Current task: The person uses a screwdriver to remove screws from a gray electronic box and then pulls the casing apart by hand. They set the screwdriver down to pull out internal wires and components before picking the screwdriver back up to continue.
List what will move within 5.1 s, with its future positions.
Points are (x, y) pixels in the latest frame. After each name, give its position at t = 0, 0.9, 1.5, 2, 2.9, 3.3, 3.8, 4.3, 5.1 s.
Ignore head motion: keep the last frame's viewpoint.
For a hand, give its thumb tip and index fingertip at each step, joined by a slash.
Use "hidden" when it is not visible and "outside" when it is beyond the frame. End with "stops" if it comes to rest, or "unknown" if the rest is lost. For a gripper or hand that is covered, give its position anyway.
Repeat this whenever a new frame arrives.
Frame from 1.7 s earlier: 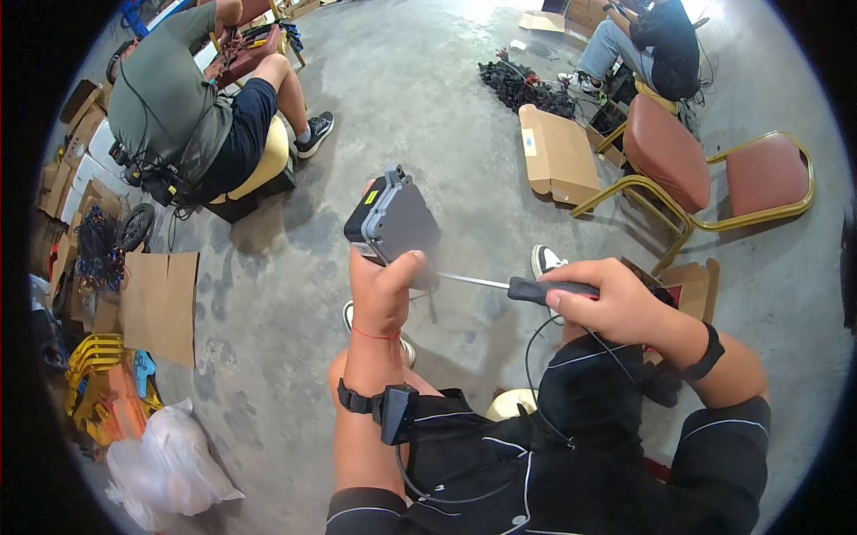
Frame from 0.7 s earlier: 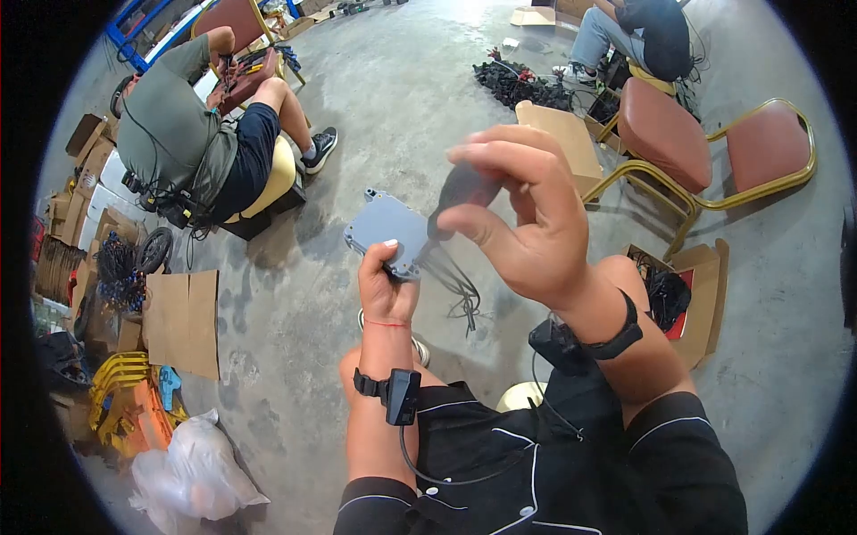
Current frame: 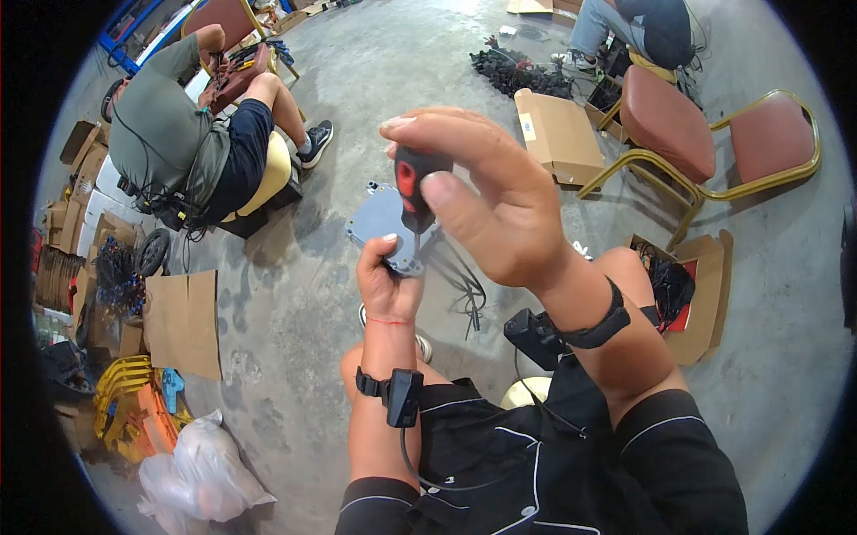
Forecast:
gray electronic box with cables: (388, 225) (397, 230) (412, 232) (431, 240) (434, 231) (428, 237) (414, 241) (416, 245) (390, 249)
black and red screwdriver: (416, 203) (428, 189) (415, 187) (422, 170) (507, 221) (536, 240) (517, 239) (510, 304) (505, 340)
left hand: (389, 237)/(390, 204) (390, 232)/(395, 204) (400, 227)/(418, 207) (413, 234)/(437, 219) (429, 225)/(449, 220) (416, 230)/(441, 226) (404, 236)/(420, 230) (404, 236)/(412, 223) (393, 240)/(386, 242)
right hand: (408, 205)/(399, 130) (413, 176)/(412, 105) (386, 176)/(382, 98) (404, 129)/(399, 96) (459, 263)/(449, 251) (451, 271)/(450, 267) (440, 282)/(436, 274) (465, 219)/(465, 210) (500, 312)/(500, 314)

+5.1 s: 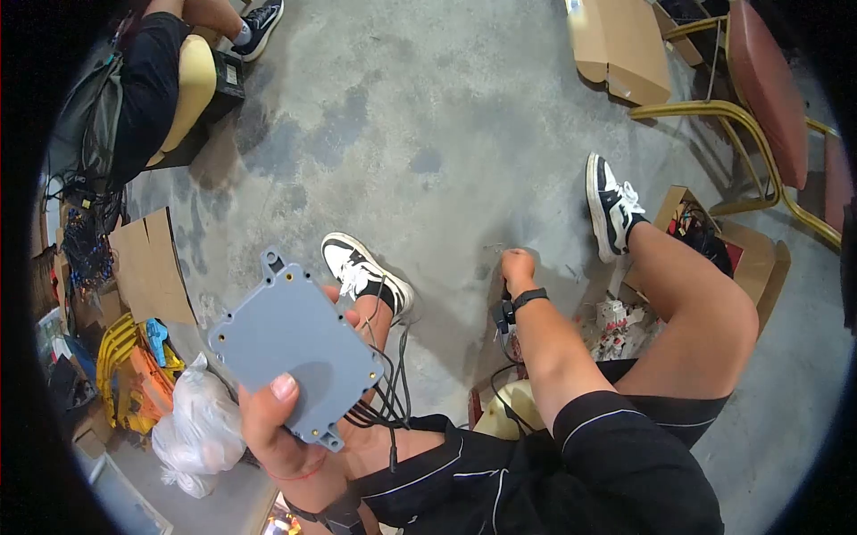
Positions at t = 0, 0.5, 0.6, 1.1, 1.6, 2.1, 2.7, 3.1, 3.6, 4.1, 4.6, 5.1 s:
gray electronic box with cables: (295, 350) (310, 345) (296, 364) (350, 409) (391, 364) (383, 337) (389, 345) (374, 333) (370, 334) (379, 331) (369, 321) (371, 323)
black and red screwdriver: (506, 289) (521, 287) (527, 279) outside (612, 533) (618, 492) (611, 448) (598, 410) (597, 481) (606, 410) (597, 399) (602, 379)
left hand: (286, 378)/(296, 290) (300, 371)/(313, 307) (275, 380)/(295, 314) (352, 459)/(289, 303) (418, 416)/(349, 261) (418, 380)/(339, 253) (414, 359)/(384, 288) (392, 339)/(387, 297) (394, 342)/(389, 291) (403, 339)/(400, 297) (392, 324)/(376, 282) (400, 327)/(382, 286)
right hand: (504, 251)/(503, 253) (516, 248)/(516, 248) (522, 230)/(521, 228) unknown

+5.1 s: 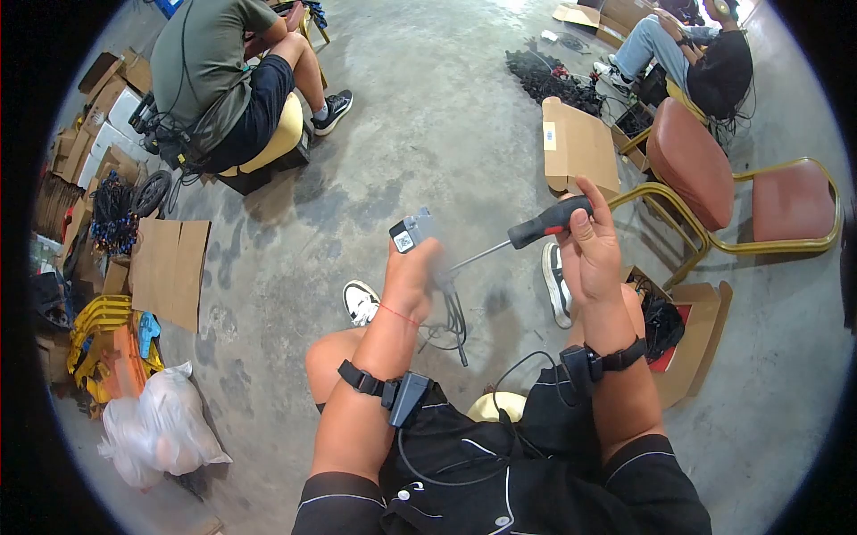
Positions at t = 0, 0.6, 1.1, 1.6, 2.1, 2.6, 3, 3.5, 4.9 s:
gray electronic box with cables: (420, 246) (421, 246) (421, 245) (420, 247) (425, 245) (425, 246) (398, 246) (358, 243) (353, 250)
black and red screwdriver: (522, 235) (522, 236) (525, 236) (524, 238) (538, 237) (541, 243) (536, 249) (497, 296) (499, 303)
left hand: (436, 245)/(430, 230) (436, 246)/(431, 231) (433, 244)/(429, 232) (436, 248)/(430, 232) (441, 246)/(436, 229) (440, 244)/(433, 230) (414, 239)/(405, 228) (364, 238)/(364, 233) (363, 249)/(357, 231)
right hand: (583, 211)/(573, 181) (575, 212)/(573, 183) (580, 208)/(577, 176) (575, 216)/(575, 182) (590, 225)/(598, 211) (594, 230)/(598, 214) (570, 231)/(574, 218) (498, 295)/(502, 284) (506, 295)/(518, 291)

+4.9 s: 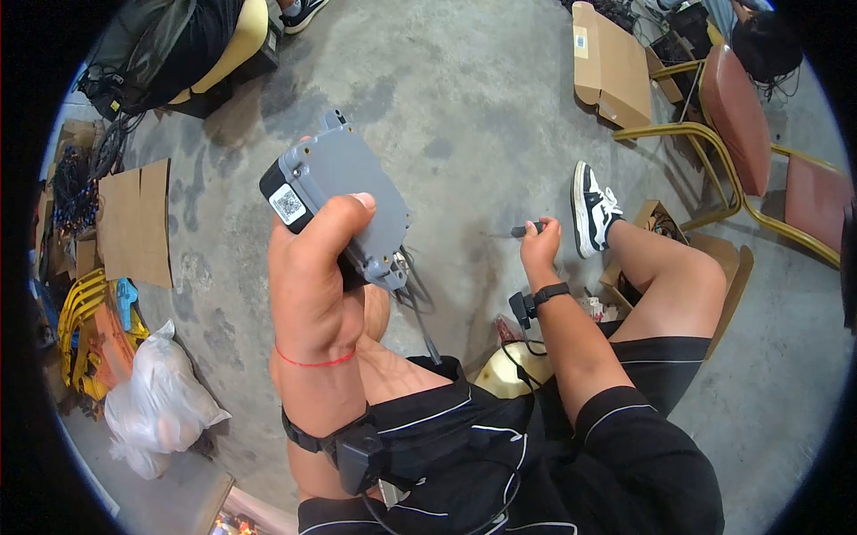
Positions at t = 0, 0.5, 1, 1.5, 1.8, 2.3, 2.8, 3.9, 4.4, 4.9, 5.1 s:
gray electronic box with cables: (339, 201) (348, 196) (362, 193) (363, 193) (363, 193) (366, 193) (352, 217) (389, 202) (395, 198) (401, 192) (401, 194)
black and red screwdriver: (520, 231) (517, 230) (516, 224) (516, 222) (519, 225) (539, 231) hidden (514, 271) hidden hidden hidden
left hand: (359, 204)/(343, 163) (359, 193)/(359, 171) (374, 190)/(373, 169) (378, 191)/(374, 171) (376, 189)/(372, 169) (384, 186)/(378, 166) (373, 210)/(313, 186) (429, 198)/(333, 172) (438, 191)/(336, 174) (447, 186)/(341, 169) (445, 191)/(343, 166)
right hand: (528, 223)/(542, 219) (524, 221)/(538, 217) (522, 216)/(537, 213) (522, 215)/(537, 212) (524, 217)/(538, 214) (556, 213)/(564, 211) (526, 255)/(529, 256) (508, 233)/(511, 234) (520, 217)/(524, 214) (511, 225)/(515, 223) (496, 237)/(500, 235)

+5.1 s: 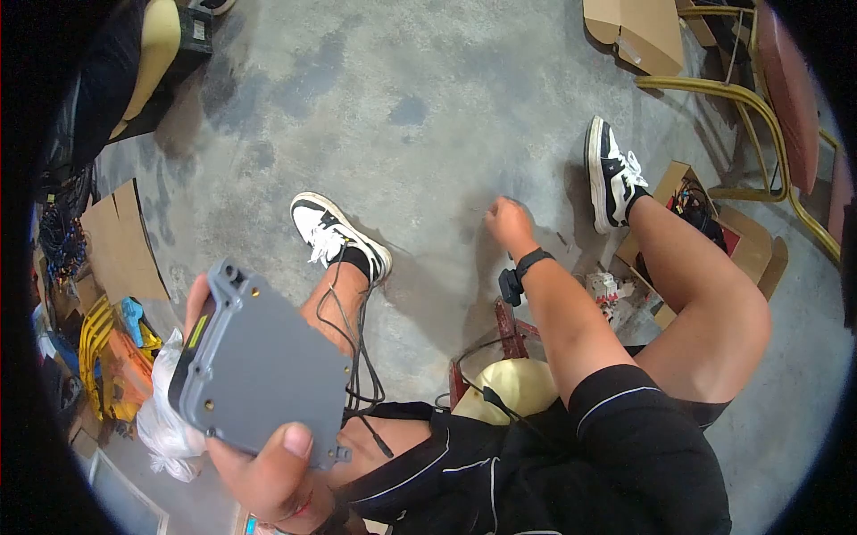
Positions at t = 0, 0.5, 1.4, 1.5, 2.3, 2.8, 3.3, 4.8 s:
gray electronic box with cables: (262, 368) (286, 435) (413, 393) (429, 390) (396, 354) (342, 367) (303, 338) (267, 361)
black and red screwdriver: hidden (557, 216) (778, 370) (762, 354) (695, 491) (588, 432) (649, 405) (590, 426)
left hand: (293, 423)/(205, 293) (316, 497)/(228, 316) (409, 452)/(379, 289) (434, 453)/(416, 296) (455, 417)/(392, 291) (416, 421)/(256, 291) (380, 399)/(251, 270) (352, 415)/(184, 285)
right hand: (490, 215)/(495, 210) (559, 165)/(562, 151) (824, 392)/(831, 363) (822, 373)/(829, 344) (777, 472)/(806, 441) (720, 425)/(700, 386) (774, 395)/(740, 381) (643, 439)/(673, 411)

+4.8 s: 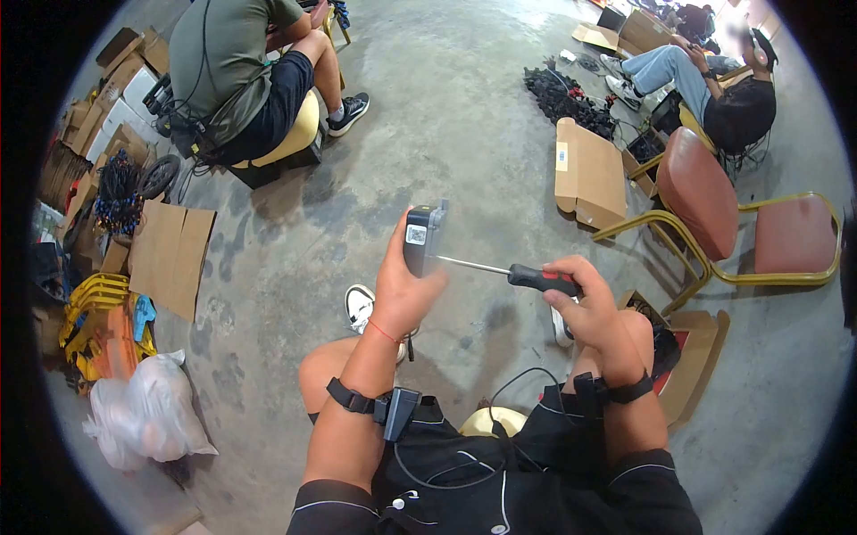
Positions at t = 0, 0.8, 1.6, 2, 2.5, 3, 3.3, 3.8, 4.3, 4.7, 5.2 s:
gray electronic box with cables: (426, 239) (431, 245) (426, 239) (428, 239) (430, 233) (424, 228) (425, 228) (419, 225) (414, 226) (411, 225) (418, 227)
black and red screwdriver: (520, 276) (532, 261) (526, 258) (526, 256) (529, 242) (524, 230) (524, 228) (517, 229) stops
left hand: (440, 270)/(412, 212) (445, 274)/(420, 225) (445, 267)/(416, 218) (445, 269)/(421, 219) (450, 261)/(427, 215) (447, 254)/(422, 214) (447, 255)/(424, 213) (439, 253)/(420, 213) (436, 252)/(415, 213) (434, 250)/(418, 213) (441, 253)/(424, 217)
right hand: (547, 289)/(549, 268) (589, 263)/(581, 240) (576, 255)/(570, 237) (589, 260)/(581, 232) (598, 239)/(592, 212) (600, 226)/(595, 194) (597, 225)/(595, 196) (592, 227)/(587, 197) (586, 229)/(587, 197) stops

